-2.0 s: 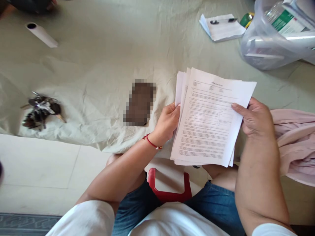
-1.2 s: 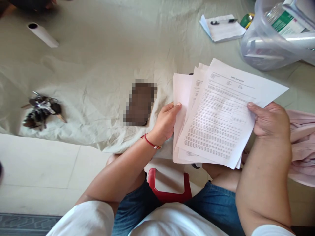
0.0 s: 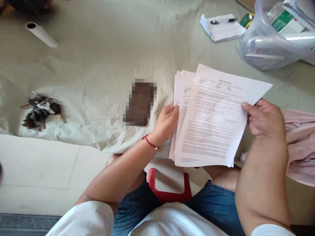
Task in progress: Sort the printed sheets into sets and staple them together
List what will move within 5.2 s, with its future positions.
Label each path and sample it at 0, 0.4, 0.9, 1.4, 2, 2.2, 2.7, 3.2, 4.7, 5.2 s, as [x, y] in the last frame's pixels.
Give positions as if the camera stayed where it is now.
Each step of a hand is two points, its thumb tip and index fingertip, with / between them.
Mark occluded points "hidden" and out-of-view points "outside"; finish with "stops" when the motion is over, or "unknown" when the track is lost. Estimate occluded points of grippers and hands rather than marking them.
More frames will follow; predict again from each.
stack of printed sheets: [215, 118] [213, 122] [215, 121] [215, 121] [212, 120] [211, 120] [211, 123] [206, 121] [255, 63] [253, 81]
left hand: [190, 100]/[190, 109] [187, 101]/[190, 105] [186, 102]/[189, 102] [181, 102]/[181, 105] [179, 99]/[183, 104] [181, 97]/[185, 103] [182, 99]/[186, 103] [181, 97]/[186, 105] [195, 123]/[187, 107] [195, 124]/[186, 114]
right hand: [238, 104]/[242, 97] [237, 104]/[242, 99] [238, 105]/[241, 99] [234, 106]/[244, 96] [232, 103]/[240, 95] [228, 103]/[236, 95] [233, 101]/[240, 95] [227, 101]/[231, 94] unknown

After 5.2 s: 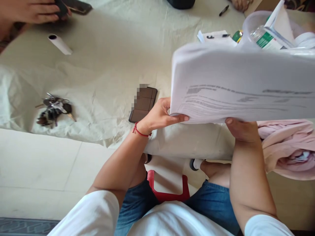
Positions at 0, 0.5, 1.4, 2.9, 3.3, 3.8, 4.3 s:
stack of printed sheets: [236, 88] [238, 76] [209, 112] [204, 138] [207, 138] stops
left hand: [192, 123]/[185, 115] [195, 112]/[186, 114] [188, 106]/[180, 114] [184, 107]/[182, 113] [187, 108]/[184, 113] [193, 109]/[185, 116] [185, 108]/[185, 113]

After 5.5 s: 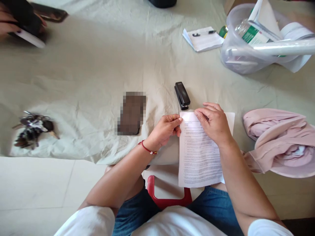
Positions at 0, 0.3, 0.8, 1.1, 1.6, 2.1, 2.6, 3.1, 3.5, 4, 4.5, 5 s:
stack of printed sheets: [203, 149] [201, 150] [200, 149] [199, 148] [193, 159] [188, 172] [187, 171] [190, 173] [190, 171] [191, 169] [185, 157] [196, 124]
black stapler: [182, 96] [182, 96] [182, 96] [180, 93] [180, 104] [178, 120] [178, 120] [178, 120] [179, 119] [181, 119] [184, 102] hidden
left hand: [183, 118]/[182, 124] [181, 118]/[181, 124] [179, 121]/[180, 126] [179, 121]/[175, 124] [175, 134]/[173, 141] [172, 148]/[172, 157] [172, 145]/[169, 155] [173, 145]/[170, 156] [173, 144]/[171, 155] [174, 147]/[172, 157] [173, 149]/[167, 158] [174, 99]/[169, 107]
right hand: [196, 111]/[191, 114] [189, 110]/[191, 118] [192, 101]/[189, 104] [185, 104]/[179, 92] [184, 115]/[179, 104] [181, 131]/[179, 119] [191, 133]/[178, 123] [191, 137]/[176, 124] [189, 138]/[177, 125] [185, 135]/[178, 125] [216, 108]/[211, 102] [216, 120]/[214, 116]

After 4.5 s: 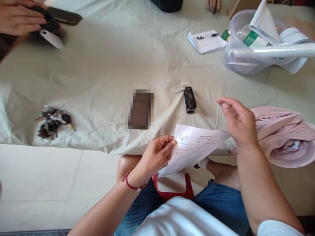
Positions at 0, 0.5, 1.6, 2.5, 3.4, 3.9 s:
stack of printed sheets: [191, 147] [200, 119] [199, 103] [211, 102] [203, 103] [208, 103]
left hand: [181, 139]/[175, 148] [181, 96]/[176, 104] [183, 102]/[182, 105] [178, 108]/[180, 106] [184, 108]/[181, 106] [179, 103]/[179, 107]
right hand: [219, 105]/[214, 100] [218, 116]/[216, 113] [213, 110]/[216, 108] [239, 106]/[245, 104] [217, 109]/[221, 104] [222, 110]/[226, 105]

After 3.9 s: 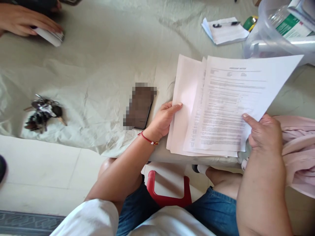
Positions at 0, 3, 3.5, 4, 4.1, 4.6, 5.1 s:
stack of printed sheets: [222, 106] [217, 113] [217, 120] [213, 119] [231, 108] [237, 105] [220, 112]
left hand: [186, 103]/[185, 107] [181, 107]/[176, 115] [182, 116]/[177, 118] [188, 114]/[185, 102] [189, 111]/[189, 108] [187, 102]/[185, 101] [196, 109]/[184, 102]
right hand: [238, 116]/[243, 110] outside [311, 120]/outside [287, 111]/[292, 109] [264, 109]/[271, 105] [283, 112]/[286, 109] unknown

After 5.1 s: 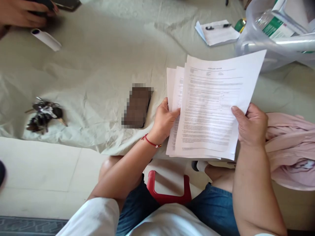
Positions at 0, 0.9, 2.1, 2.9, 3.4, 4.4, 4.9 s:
stack of printed sheets: [212, 108] [213, 114] [208, 116] [215, 115] [219, 116] [220, 114] [214, 110]
left hand: [189, 106]/[179, 101] [185, 101]/[184, 109] [183, 101]/[182, 108] [190, 110]/[192, 109] [175, 110]/[174, 104] [171, 117]/[176, 116] [182, 109]/[179, 118]

